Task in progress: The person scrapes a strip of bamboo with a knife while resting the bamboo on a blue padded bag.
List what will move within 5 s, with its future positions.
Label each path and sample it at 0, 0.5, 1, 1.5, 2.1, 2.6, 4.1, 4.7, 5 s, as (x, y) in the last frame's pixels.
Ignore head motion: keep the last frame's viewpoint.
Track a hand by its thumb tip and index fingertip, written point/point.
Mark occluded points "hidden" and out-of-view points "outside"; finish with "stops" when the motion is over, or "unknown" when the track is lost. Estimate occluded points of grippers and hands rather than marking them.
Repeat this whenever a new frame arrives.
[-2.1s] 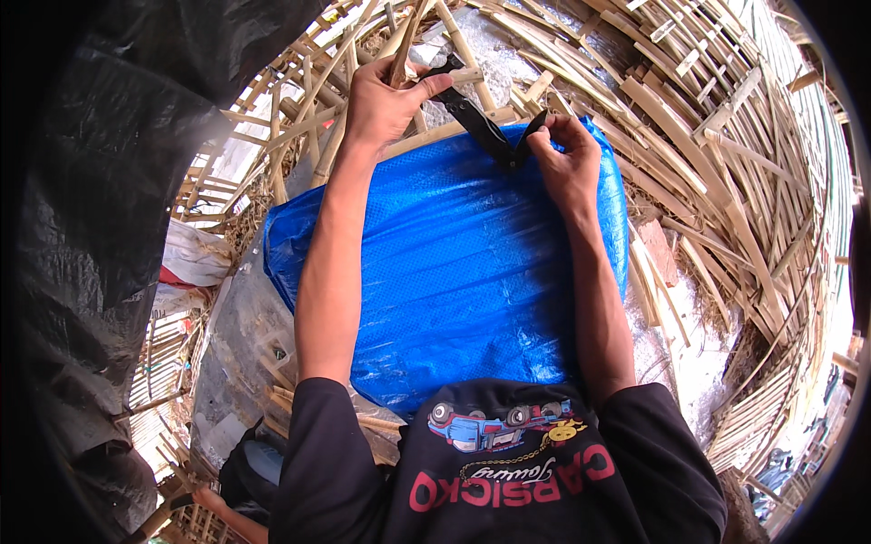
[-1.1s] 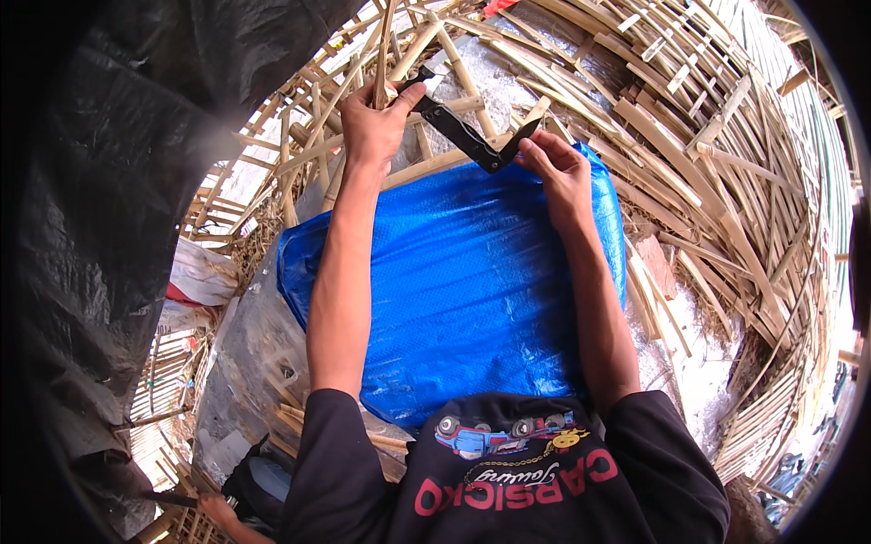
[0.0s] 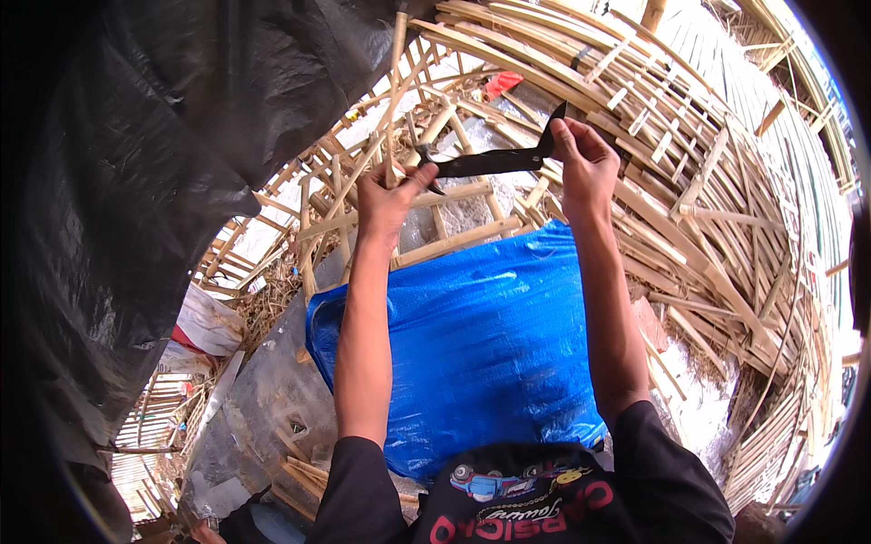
flat bamboo strip: (391, 143) (422, 150) (433, 160) (435, 164) (427, 168) (424, 191) (448, 175) (459, 174) (450, 177)
black folding multi-tool knife: (497, 162) (503, 144) (489, 139) (474, 131) (542, 183) (548, 193) (499, 181) (526, 174) (600, 180)
left hand: (435, 169)/(424, 173) (474, 182)/(440, 148) (473, 178)/(445, 176) (461, 177)/(439, 170) (446, 178)/(424, 170) (425, 207)/(416, 207) (443, 188)/(439, 187) (451, 189)/(447, 188) (439, 189)/(437, 189)
right hand: (556, 123)/(554, 122) (508, 83)/(509, 76) (515, 70)/(519, 64) (456, 139)/(485, 124) (532, 178)/(528, 176) (560, 179)/(541, 191) (497, 195)/(511, 177) (522, 184)/(536, 171) (596, 176)/(593, 175)

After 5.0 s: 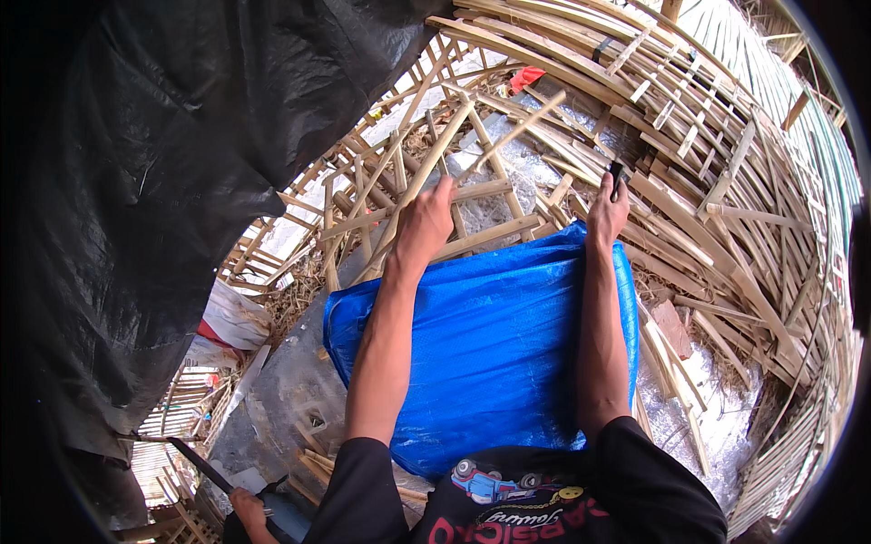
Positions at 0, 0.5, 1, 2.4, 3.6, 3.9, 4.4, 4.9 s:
flat bamboo strip: (460, 178) (450, 181) (453, 174) (455, 140) (447, 131) (449, 136) stops
black folding multi-tool knife: (615, 177) (550, 169) (547, 171) (497, 189) (487, 192) stops
left hand: (449, 192)/(448, 191) (451, 189)/(442, 177) (455, 182)/(446, 174) (452, 173)/(448, 162) (449, 178)/(447, 167) stops
right hand: (611, 172)/(608, 171) (549, 174)/(544, 186) (546, 179)/(538, 184) (505, 186)/(489, 219) (487, 194)/(483, 229) (492, 192)/(485, 228) (484, 200)/(480, 233) (486, 197)/(485, 220)

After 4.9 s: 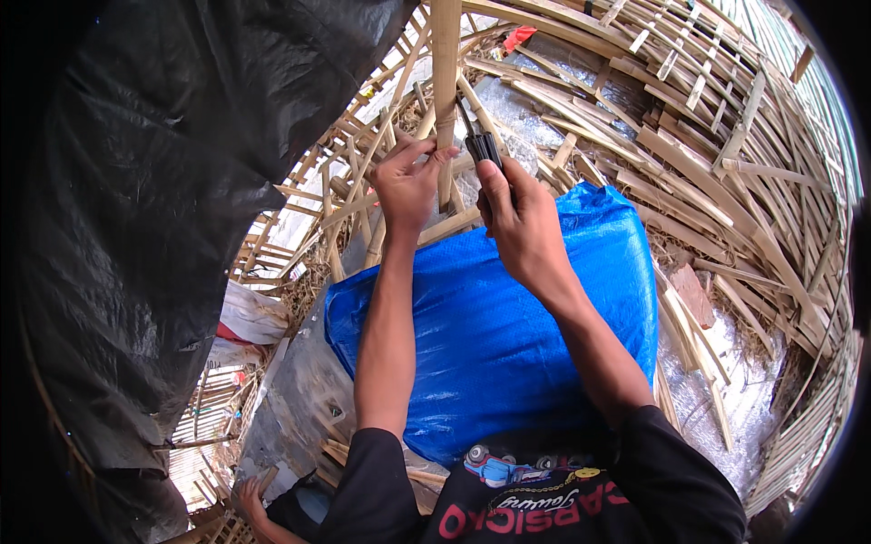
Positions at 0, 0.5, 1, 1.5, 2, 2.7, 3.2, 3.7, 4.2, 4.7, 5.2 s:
flat bamboo strip: (445, 106) (434, 105) (440, 105) (441, 105) (438, 110) (446, 106) (462, 123) (498, 159) (510, 178) (486, 150) (497, 151)
black folding multi-tool knife: (485, 155) (496, 153) (508, 141) (524, 135) (507, 140) (520, 134) (534, 123) (636, 107) (745, 193) (630, 109) (655, 113)
left hand: (451, 147)/(444, 137) (448, 147)/(440, 133) (450, 149)/(443, 137) (449, 149)/(445, 139) (450, 153)/(445, 136) (453, 151)/(450, 137) (438, 145)/(450, 132) (483, 167)/(496, 155) (495, 189)/(497, 177) (481, 161)/(482, 144) (494, 169)/(504, 142)
right hand: (483, 165)/(486, 190) (498, 152)/(492, 196) (506, 150)/(505, 160) (517, 146)/(517, 155) (508, 158)/(523, 145) (514, 151)/(512, 159) (530, 150)/(545, 108) (633, 128)/(652, 98) (760, 181)/(753, 171) (620, 126)/(625, 105) (652, 128)/(664, 112)

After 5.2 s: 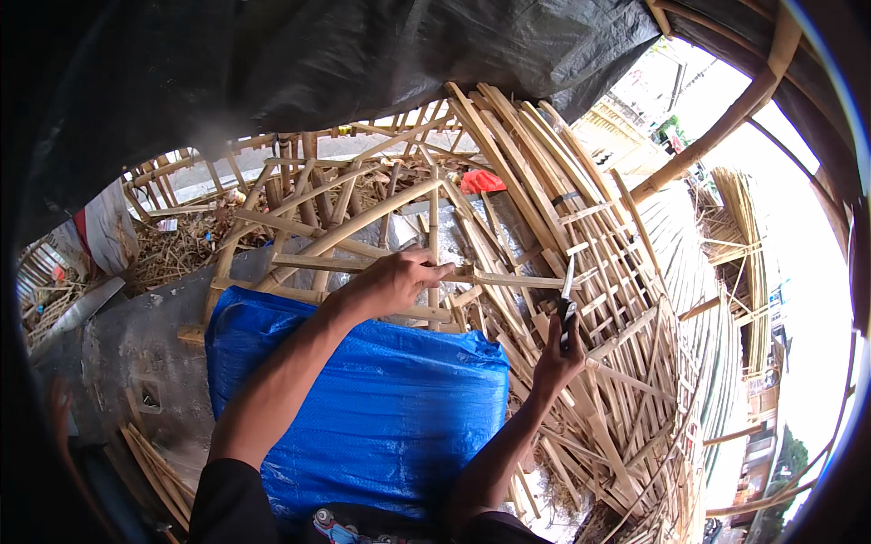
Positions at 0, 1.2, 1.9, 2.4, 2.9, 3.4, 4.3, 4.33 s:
flat bamboo strip: (442, 273) (452, 268) (444, 262) (449, 259) (448, 256) (450, 258) (445, 266) (443, 268)
black folding multi-tool knife: (566, 310) (556, 324) (562, 324) (552, 323) (538, 319) (523, 312) (542, 314) (545, 315)
left hand: (430, 285)/(453, 270) (431, 278)/(450, 263) (432, 274)/(456, 253) (427, 269)/(451, 253) (422, 269)/(450, 250) (425, 271)/(450, 253) (424, 272)/(444, 259) (421, 272)/(443, 259)
right hand: (559, 319)/(572, 312) (575, 329)/(548, 308) (581, 327)/(555, 306) (570, 325)/(543, 306) (557, 319)/(527, 303) (540, 316)/(507, 304) (527, 311)/(542, 318) (531, 312)/(545, 319)

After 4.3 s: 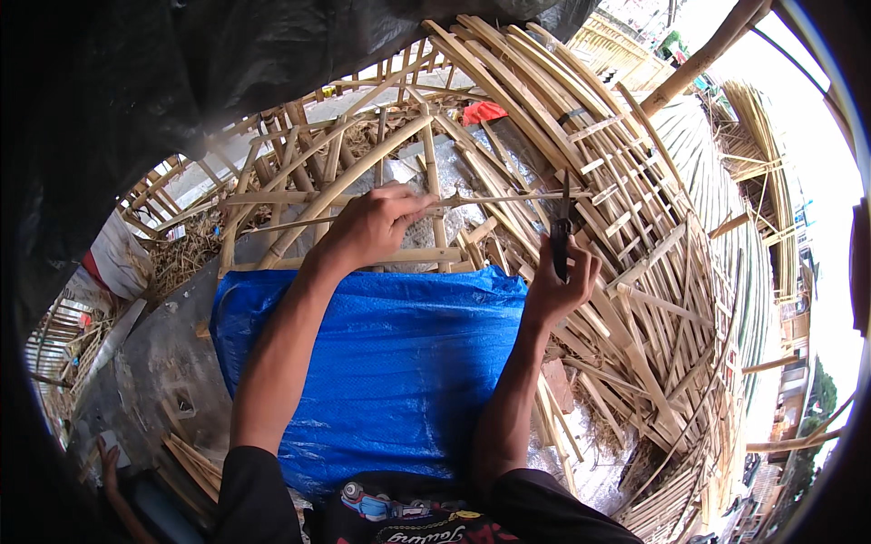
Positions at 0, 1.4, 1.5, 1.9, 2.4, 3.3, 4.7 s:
flat bamboo strip: (438, 204) (442, 202) (441, 199) (439, 203) (435, 200) (436, 200) (409, 184)
black folding multi-tool knife: (561, 239) (519, 244) (514, 242) (513, 239) (522, 225) (523, 219) (503, 213)
left hand: (415, 213)/(436, 195) (427, 216)/(447, 191) (425, 215)/(443, 188) (428, 218)/(445, 192) (419, 211)/(442, 189) (418, 211)/(442, 189) (395, 197)/(416, 176)
right hand: (545, 238)/(561, 245) (542, 242)/(505, 232) (538, 241)/(499, 230) (533, 238)/(495, 229) (526, 234)/(526, 235) (526, 231)/(535, 223) (505, 227)/(515, 216)

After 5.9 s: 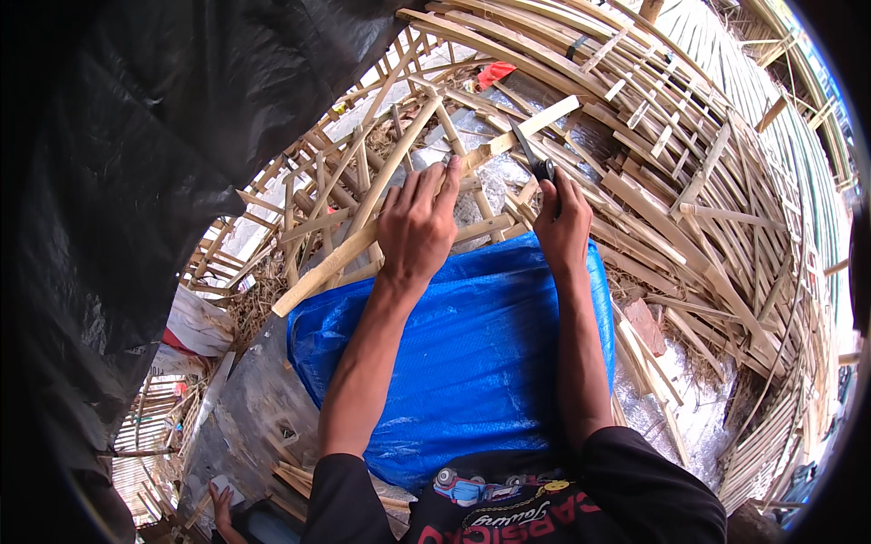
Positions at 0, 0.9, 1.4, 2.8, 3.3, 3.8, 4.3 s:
flat bamboo strip: (433, 184) (440, 170) (429, 184) (437, 184) (436, 191) (421, 198) (410, 190)
black folding multi-tool knife: (542, 170) (522, 168) (522, 173) (502, 178) (506, 177) (497, 177) (524, 176)
left hand: (441, 189)/(456, 159) (443, 186)/(438, 154) (455, 184)/(433, 169) (458, 187)/(438, 175) (457, 189)/(439, 177) (443, 193)/(425, 181) (437, 187)/(419, 173)
right hand: (548, 181)/(555, 166) (525, 183)/(534, 163) (526, 184)/(535, 166) (509, 191)/(516, 177) (510, 191)/(519, 175) (517, 182)/(520, 173) (530, 181)/(528, 177)

